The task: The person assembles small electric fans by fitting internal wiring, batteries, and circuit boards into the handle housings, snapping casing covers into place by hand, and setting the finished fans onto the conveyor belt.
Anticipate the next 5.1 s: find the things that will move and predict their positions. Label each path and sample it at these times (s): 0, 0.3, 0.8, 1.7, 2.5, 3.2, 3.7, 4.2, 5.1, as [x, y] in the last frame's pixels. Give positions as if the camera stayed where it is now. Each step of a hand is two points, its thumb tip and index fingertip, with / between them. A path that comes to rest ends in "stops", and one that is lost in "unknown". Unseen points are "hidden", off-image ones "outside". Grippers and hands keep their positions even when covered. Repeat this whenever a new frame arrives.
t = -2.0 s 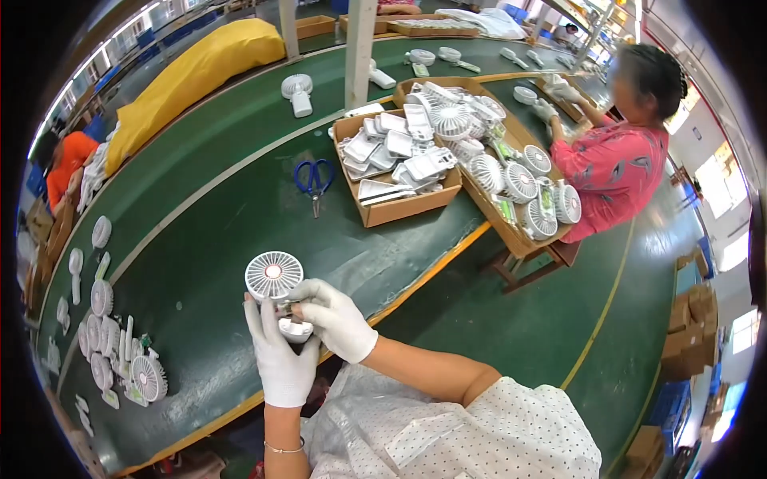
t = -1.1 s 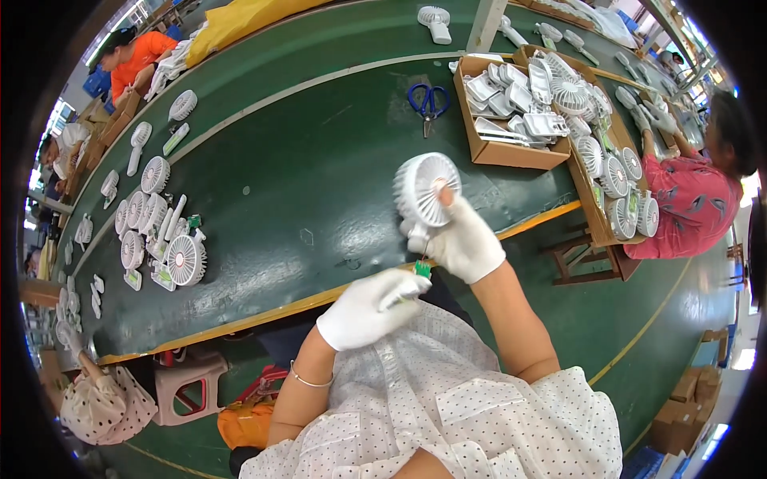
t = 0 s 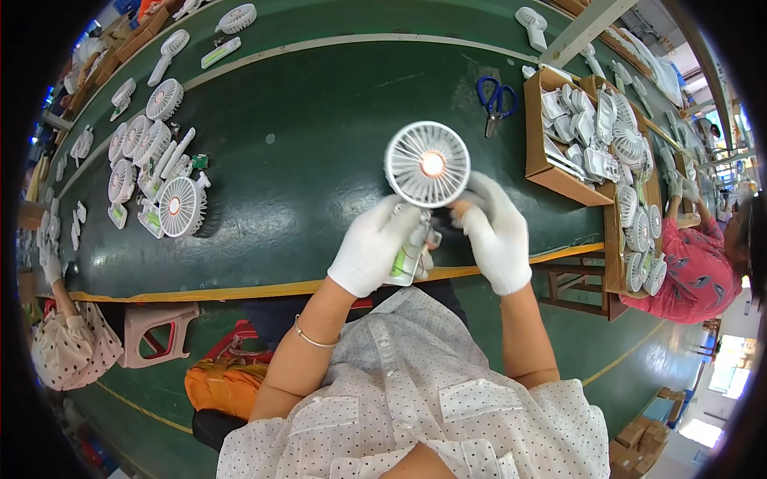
white handheld fan: [422, 189] [437, 187] [433, 197] [417, 187] [423, 188] [418, 189] [417, 192] [417, 185] [368, 164]
left hand: [419, 210]/[427, 216] [413, 216]/[423, 210] [414, 212]/[424, 223] [404, 199]/[415, 213] [417, 205]/[435, 215] [411, 224]/[413, 215] [409, 196]/[424, 181] [418, 195]/[426, 213] [388, 182]/[404, 176]
right hand: [455, 213]/[452, 190] [434, 242]/[418, 217] [433, 242]/[420, 222] [432, 228]/[421, 205] [445, 223]/[438, 201] [437, 224]/[417, 211] [428, 236]/[411, 223] [433, 229]/[422, 209] [409, 207]/[414, 197]

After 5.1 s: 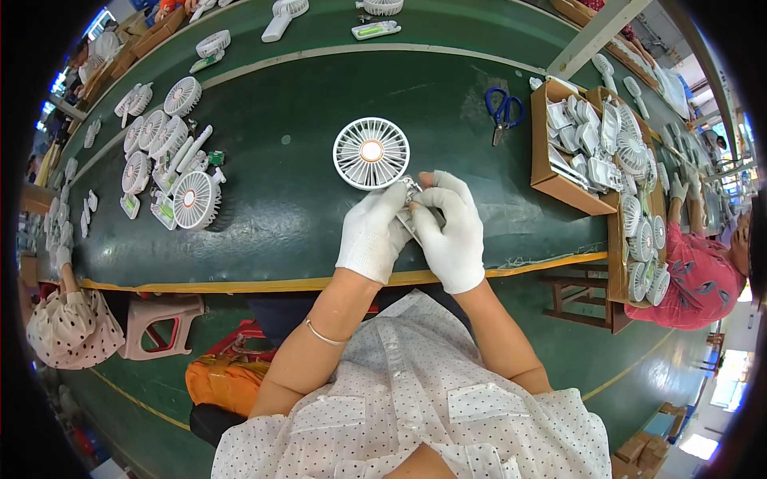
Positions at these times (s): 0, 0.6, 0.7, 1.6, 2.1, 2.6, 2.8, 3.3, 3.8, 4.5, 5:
white handheld fan: [379, 168] [383, 175] [382, 175] [369, 160] [374, 156] [350, 169] [374, 170] [397, 188] [398, 198] [395, 177] [351, 195]
white handle cover: hidden hidden hidden [457, 207] [405, 196] [392, 211] [412, 224] [421, 247] [419, 252] [404, 230] [394, 216]
left hand: [397, 185]/[412, 181] [408, 212]/[417, 194] [404, 209]/[413, 193] [399, 197]/[405, 185] [398, 205]/[400, 177] [380, 192]/[387, 168] [392, 204]/[396, 174] [411, 236]/[414, 201] [409, 253]/[411, 211] [384, 207]/[399, 201] [391, 221]/[388, 203]
right hand: [416, 210]/[422, 201] [466, 203]/[470, 177] [540, 188]/[542, 157] [472, 233]/[465, 200] [414, 226]/[417, 186] [418, 235]/[410, 207] [408, 255]/[407, 241] [398, 258]/[400, 260] [392, 280]/[383, 256] [386, 245]/[389, 240] [388, 238]/[402, 194]

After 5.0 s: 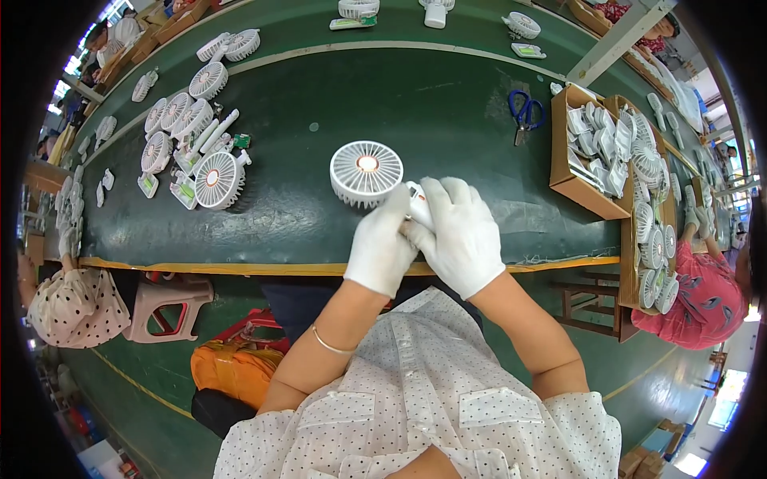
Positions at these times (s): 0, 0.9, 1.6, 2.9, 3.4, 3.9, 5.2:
white handheld fan: [379, 183] [394, 180] [401, 179] [404, 182] [403, 183] [390, 182] [385, 191]
white handle cover: [419, 206] [494, 179] [494, 179] [494, 179] [506, 162] [506, 149] [435, 233]
left hand: [416, 211]/[414, 194] [392, 170]/[417, 182] [405, 192]/[421, 191] [420, 219]/[423, 217] [422, 221]/[427, 204] [412, 223]/[414, 206] [423, 221]/[415, 189]
right hand: [413, 227]/[429, 185] [452, 199]/[445, 182] [435, 205]/[430, 199] [447, 229]/[437, 220] [485, 194]/[490, 162] [516, 163]/[510, 136] [446, 259]/[448, 227]

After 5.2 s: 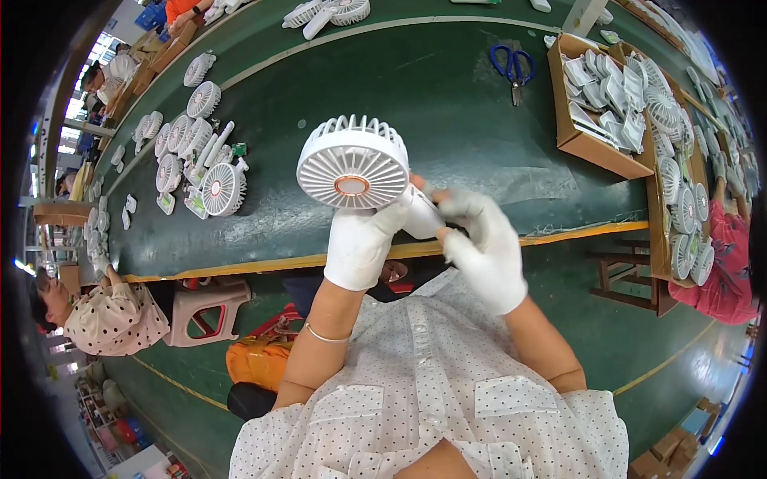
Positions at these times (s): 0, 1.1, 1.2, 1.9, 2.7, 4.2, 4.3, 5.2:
white handheld fan: [364, 177] [359, 165] [362, 163] [344, 126] [263, 156] outside stops
white handle cover: [421, 213] [414, 210] [416, 206] [389, 175] [309, 157] hidden outside outside
white handheld fan: [302, 14] [302, 14] [302, 14] [302, 14] [302, 14] outside [378, 10] [426, 96]
left hand: [401, 203]/[398, 170] [382, 192]/[408, 170] [395, 197]/[410, 170] [388, 162]/[378, 145] [324, 157]/[325, 143] outside [340, 33]/[355, 34] [446, 189]/[446, 144]
right hand: [440, 239]/[439, 204] [419, 241]/[435, 233] [425, 239]/[436, 235] [395, 206]/[405, 206] [364, 186]/[335, 152] [358, 152]/[357, 137] [368, 128]/[370, 75] [497, 68]/[416, 61]

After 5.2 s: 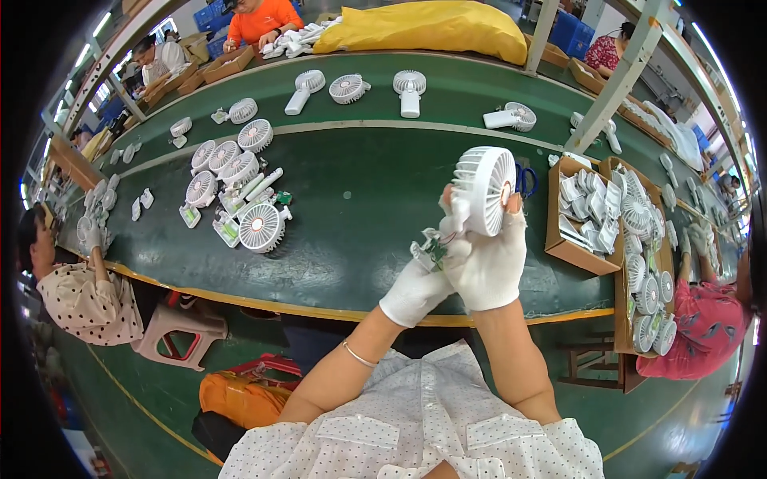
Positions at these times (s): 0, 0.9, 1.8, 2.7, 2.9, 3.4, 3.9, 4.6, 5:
white handheld fan: [472, 206] [458, 240] [448, 235] [451, 239] [450, 241] [450, 244] [447, 242] [421, 217] [420, 219]
left hand: [461, 274]/[464, 239] [455, 269]/[458, 269] [443, 249]/[452, 259] [450, 260]/[457, 261] [443, 252]/[457, 265] [443, 253]/[456, 267] [452, 271]/[444, 268] [431, 233]/[442, 229] [432, 237]/[445, 234]
right hand: [520, 193]/[465, 175] [481, 221]/[469, 233] [462, 284]/[448, 269] [463, 270]/[456, 255] [463, 272]/[462, 256] [464, 273]/[461, 265] [461, 273]/[457, 268] [432, 267]/[441, 250] [448, 259]/[450, 250]

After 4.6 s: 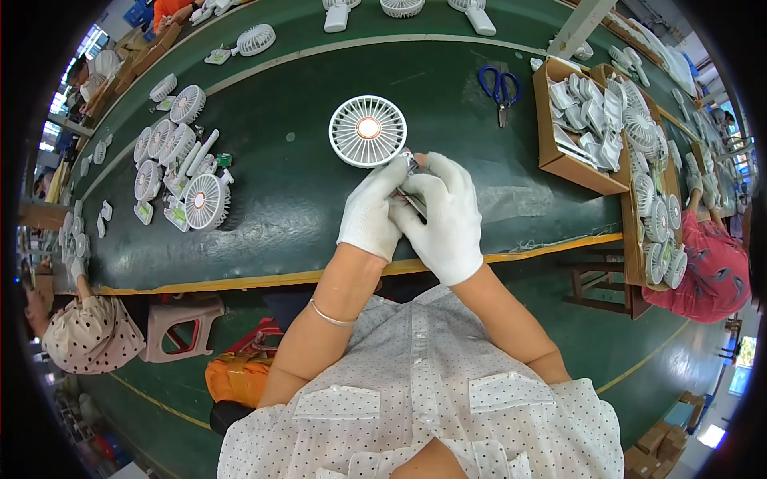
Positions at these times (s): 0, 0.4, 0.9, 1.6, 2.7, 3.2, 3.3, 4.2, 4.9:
white handheld fan: [376, 147] [376, 151] [394, 157] [398, 161] [386, 156] [379, 152] [375, 155] [389, 161] [397, 158]
white handle cover: hidden hidden hidden hidden [440, 195] [407, 187] [402, 194] [413, 201] [419, 204]
left hand: [397, 163]/[411, 156] [398, 168]/[415, 161] [419, 194]/[423, 171] [422, 193]/[430, 183] [413, 197]/[415, 182] [411, 198]/[412, 163] [401, 189]/[405, 161] [416, 198]/[414, 175] [421, 208]/[417, 174]
right hand: [404, 203]/[411, 182] [422, 190]/[424, 180] [433, 190]/[434, 178] [590, 111]/[590, 89] [450, 220]/[459, 180] [417, 228]/[421, 191] [415, 230]/[416, 197] [417, 239]/[429, 192] [433, 232]/[429, 187]

